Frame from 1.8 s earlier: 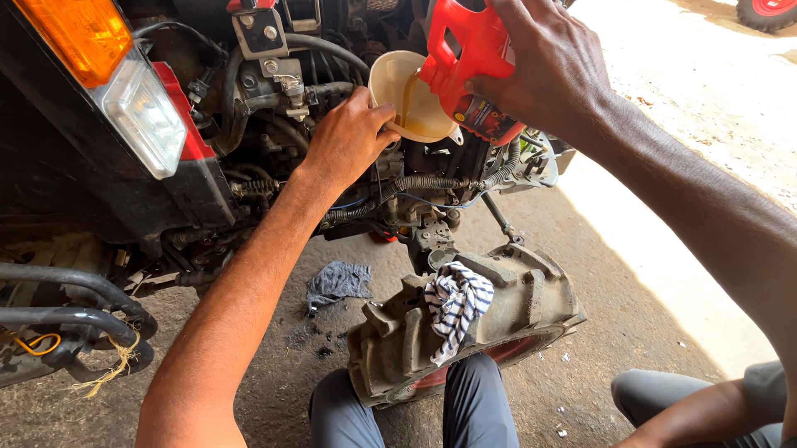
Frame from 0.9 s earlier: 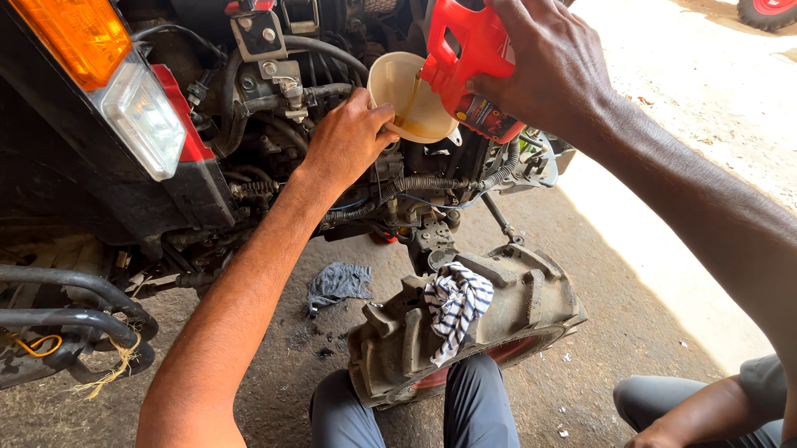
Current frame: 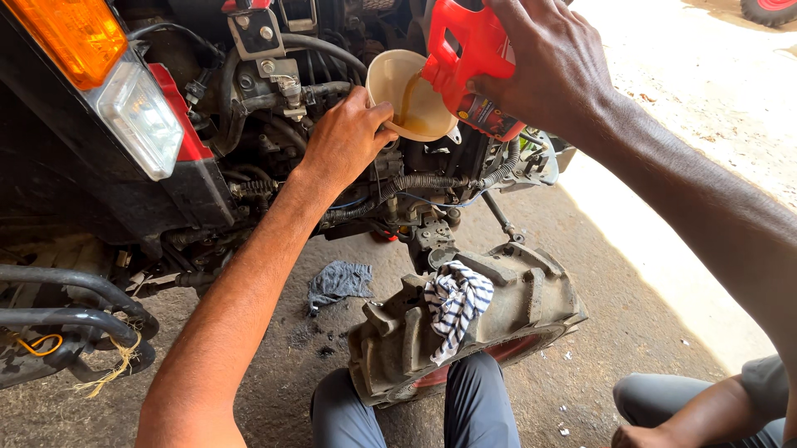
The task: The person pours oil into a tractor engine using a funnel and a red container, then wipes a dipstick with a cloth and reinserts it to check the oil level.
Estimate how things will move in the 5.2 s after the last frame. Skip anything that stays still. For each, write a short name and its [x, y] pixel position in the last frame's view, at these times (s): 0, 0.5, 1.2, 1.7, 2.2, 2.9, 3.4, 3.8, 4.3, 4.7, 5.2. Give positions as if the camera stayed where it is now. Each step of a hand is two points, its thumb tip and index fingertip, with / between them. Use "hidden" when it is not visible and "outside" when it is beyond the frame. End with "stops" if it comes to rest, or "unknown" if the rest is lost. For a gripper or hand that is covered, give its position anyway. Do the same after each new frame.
red plastic oil container: [479, 62] [478, 54] [476, 52] [474, 49] [473, 49] [469, 47] [467, 46] [465, 47] [460, 46] stops
right hand: [476, 87]/outside [479, 82]/outside [475, 82]/outside [477, 82]/outside [476, 85]/[481, 4] [475, 85]/[475, 5] [464, 89]/outside [462, 93]/outside [462, 85]/[456, 3] [460, 80]/[452, 5] [453, 75]/[452, 13]

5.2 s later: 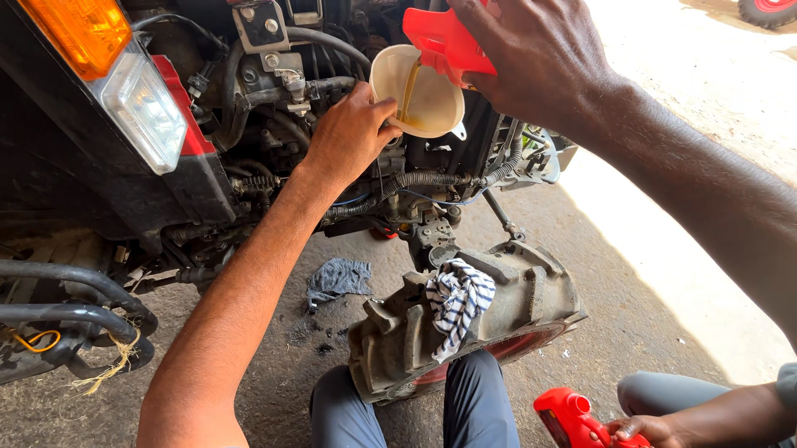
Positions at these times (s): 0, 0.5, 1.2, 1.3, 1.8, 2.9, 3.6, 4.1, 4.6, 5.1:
red plastic oil container: [463, 40] [463, 39] [459, 36] [459, 36] [458, 37] [449, 34] [444, 30] [424, 28] [411, 35] [431, 39]
right hand: [460, 70]/[460, 6] [456, 73]/outside [454, 73]/outside [453, 73]/outside [455, 72]/[452, 2] [460, 69]/[435, 1] [459, 43]/outside [451, 45]/[409, 4] [435, 73]/[382, 40] [458, 55]/[406, 40]

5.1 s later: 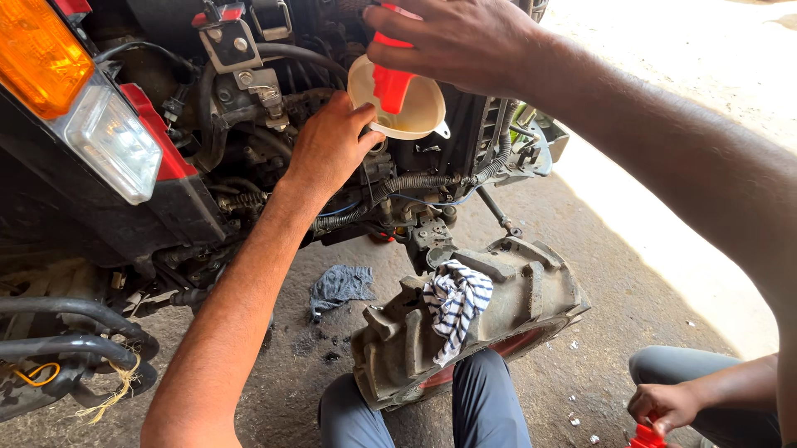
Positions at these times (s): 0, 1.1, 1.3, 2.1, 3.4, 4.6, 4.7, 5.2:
red plastic oil container: [398, 47] [420, 60] [416, 63] [420, 63] [411, 36] [427, 56] [431, 58] [436, 50]
right hand: [427, 60]/[373, 50] [407, 108]/[381, 53] [416, 107]/[404, 44] [407, 115]/[437, 79] [424, 85]/[449, 41] [443, 112]/[466, 82] [447, 113]/[467, 87] [447, 103]/[451, 94]

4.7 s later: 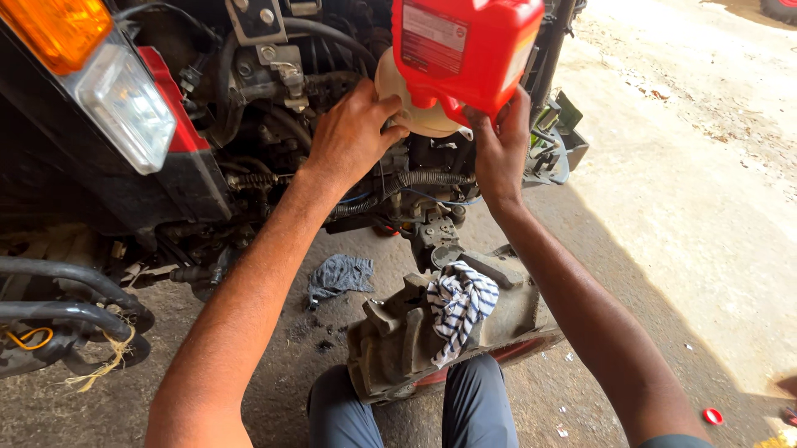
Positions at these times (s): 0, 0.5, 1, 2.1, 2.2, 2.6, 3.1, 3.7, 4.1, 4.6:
red plastic oil container: [463, 47] [470, 39] [465, 37] [479, 42] [466, 42] [458, 32] [452, 34] [448, 42] [447, 43] [460, 44]
left hand: [405, 136]/[398, 108] [406, 136]/[399, 106] [405, 137]/[399, 105] [401, 141]/[387, 113] stops
right hand: [475, 105]/[497, 80] [476, 95]/[481, 86] [477, 96]/[482, 87] [467, 96]/[463, 97] [465, 94]/[462, 99] [455, 86]/[454, 89] [454, 80]/[452, 84] [443, 85]/[445, 91] [441, 92]/[442, 95] [450, 84]/[450, 94]

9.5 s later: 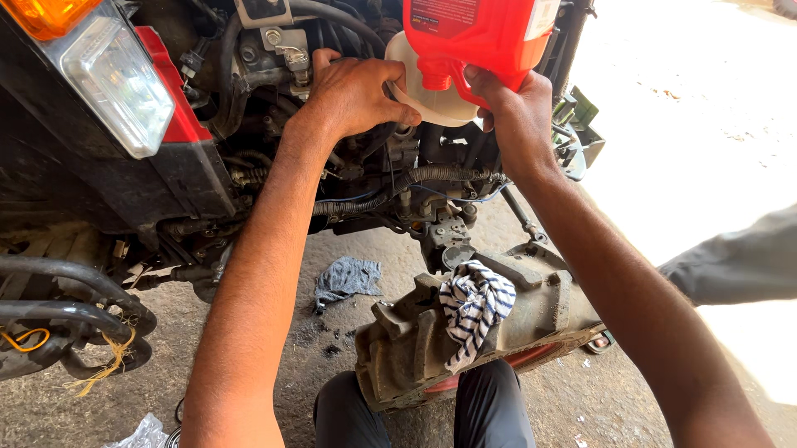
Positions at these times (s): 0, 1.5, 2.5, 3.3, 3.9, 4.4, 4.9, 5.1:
red plastic oil container: [478, 25] [476, 33] [734, 353] outside hidden hidden hidden hidden
cream plastic funnel: [432, 83] [431, 83] [445, 88] [445, 86] [439, 85] [444, 49] [435, 42] [432, 43]
left hand: [417, 129]/[401, 92] [418, 127]/[401, 94] [418, 125]/[402, 103] [418, 134]/[405, 109] [407, 118]/[405, 81] [373, 71]/[387, 24] [380, 76]/[387, 56] [380, 76]/[387, 58]
right hand: [470, 69]/[469, 76] [466, 76]/[466, 90] [718, 402]/[732, 409] [560, 405]/[559, 415] [440, 139]/[458, 117] [453, 111]/[468, 101] [446, 92]/[463, 84] [444, 87]/[457, 79]

